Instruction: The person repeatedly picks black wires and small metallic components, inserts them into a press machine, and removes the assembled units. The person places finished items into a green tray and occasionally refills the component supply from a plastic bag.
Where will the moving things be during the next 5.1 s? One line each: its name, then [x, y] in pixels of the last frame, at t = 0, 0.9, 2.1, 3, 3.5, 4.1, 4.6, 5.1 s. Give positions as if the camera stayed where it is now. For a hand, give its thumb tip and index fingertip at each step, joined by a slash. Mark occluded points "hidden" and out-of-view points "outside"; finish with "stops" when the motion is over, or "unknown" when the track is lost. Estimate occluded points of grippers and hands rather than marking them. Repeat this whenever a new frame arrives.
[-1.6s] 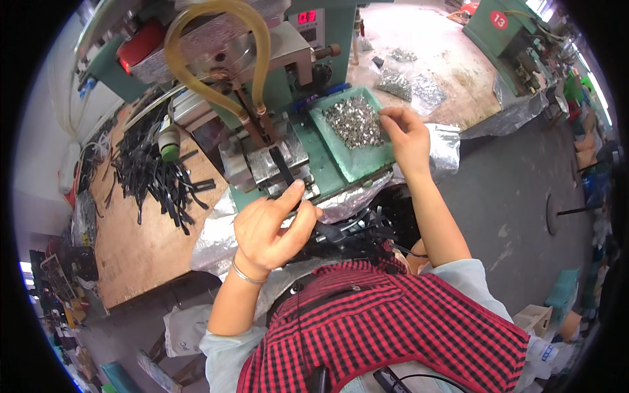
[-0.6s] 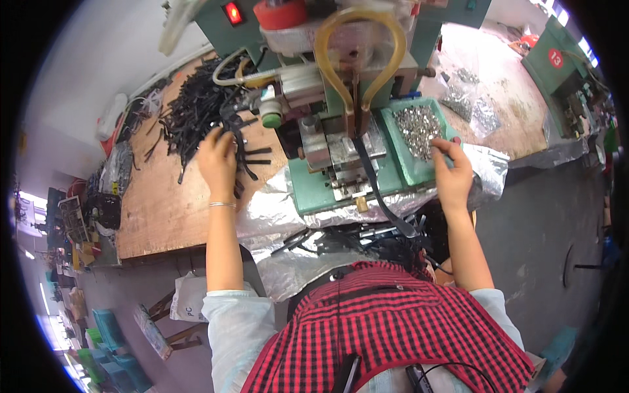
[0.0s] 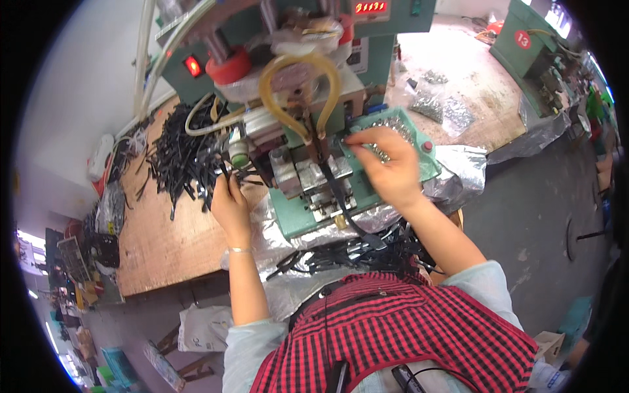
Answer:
black strap: [224, 172] [340, 189] [356, 204] [356, 204] hidden hidden hidden hidden
black strap: hidden hidden hidden hidden hidden [302, 243] [289, 234] [289, 238]
left hand: [232, 180]/[229, 178] [353, 211]/[353, 207] [219, 188]/[217, 178] [223, 194]/[217, 191] [205, 183]/[199, 175] [308, 211]/[324, 226] [297, 209]/[311, 221] [296, 212]/[309, 224]
right hand: [359, 152]/[358, 141] [389, 131]/[389, 105] [375, 168]/[377, 162] [329, 158]/[334, 137] [325, 180]/[331, 137] [435, 171]/[441, 168] [425, 168]/[435, 166] [429, 158]/[432, 157]

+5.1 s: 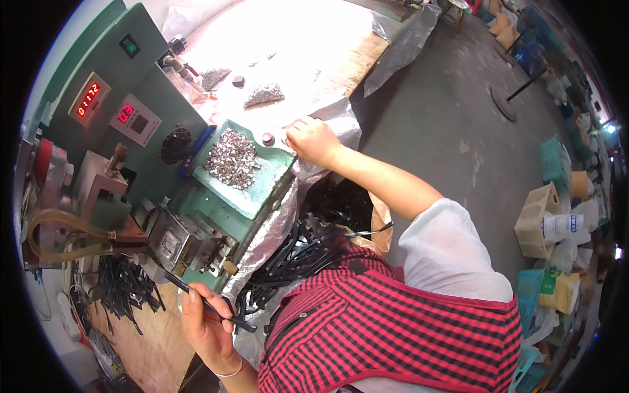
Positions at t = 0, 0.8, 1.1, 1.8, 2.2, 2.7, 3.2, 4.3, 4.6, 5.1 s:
black strap: [208, 305] [202, 284] [204, 285] [189, 284] [188, 283] [191, 273] [197, 277] [197, 277] hidden hidden
black strap: hidden hidden hidden hidden hidden hidden hidden [144, 304] [248, 343] [111, 333]
small metal component: hidden hidden hidden hidden hidden hidden hidden [237, 165] [210, 226] [166, 239]
left hand: [185, 290]/[202, 293] [179, 270]/[196, 270] [184, 270]/[203, 273] [188, 256]/[206, 255] [190, 253]/[211, 248] [200, 285]/[221, 281] [139, 288]/[141, 287] [148, 302]/[146, 303] [234, 329]/[230, 323] [99, 330]/[103, 316]
right hand: [289, 140]/[292, 137] [285, 139]/[293, 135] [284, 134]/[291, 128] [279, 145]/[278, 146] [260, 122]/[253, 113] [261, 119]/[260, 114] [249, 103]/[243, 101] [234, 159]/[230, 160] [217, 233]/[206, 209] [174, 241]/[161, 206]

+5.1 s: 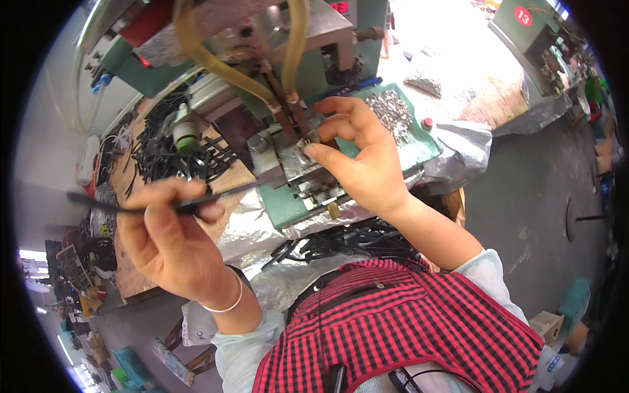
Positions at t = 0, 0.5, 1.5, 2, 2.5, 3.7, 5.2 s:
black strap: [182, 205] [242, 203] [336, 200] [336, 200] [336, 200] hidden hidden
black strap: hidden hidden hidden hidden [190, 182] [197, 213] hidden
left hand: [155, 192]/[171, 178] [267, 197]/[266, 192] [316, 217]/[314, 206] [194, 191]/[191, 185] [194, 185]/[189, 176] [177, 218]/[179, 195] [264, 191]/[261, 184]
right hand: [314, 151]/[323, 111] [320, 169]/[316, 109] [424, 101]/[424, 96] [432, 91]/[428, 86] [401, 187]/[405, 143] [398, 149]/[402, 146] [348, 152]/[343, 112]

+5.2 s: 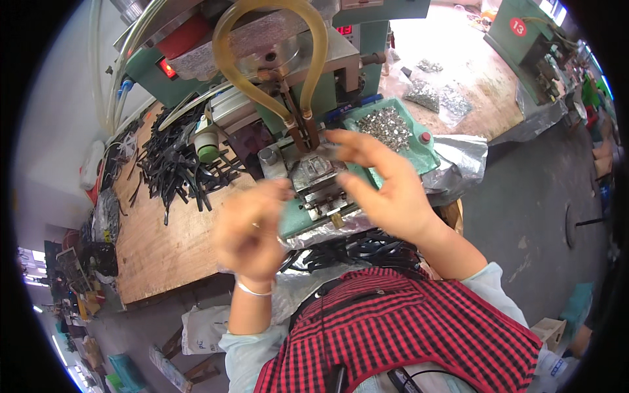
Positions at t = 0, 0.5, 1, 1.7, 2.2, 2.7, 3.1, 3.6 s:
black strap: hidden [329, 185] [338, 207] [339, 205] [339, 205] [339, 211] hidden hidden
black strap: hidden hidden hidden hidden [209, 221] [189, 197] [327, 194] [341, 216]
left hand: [276, 199]/[274, 192] [345, 203]/[343, 199] [340, 231]/[334, 215] [218, 183]/[208, 188] [211, 214]/[209, 214] [199, 192]/[199, 191] [338, 203]/[341, 197] [337, 202]/[339, 191]
right hand: [353, 165]/[349, 127] [414, 137]/[409, 127] [397, 153]/[399, 153] [414, 173]/[415, 167] [398, 171]/[396, 165] [319, 154]/[328, 126] [366, 138]/[368, 103] [399, 161]/[402, 157]

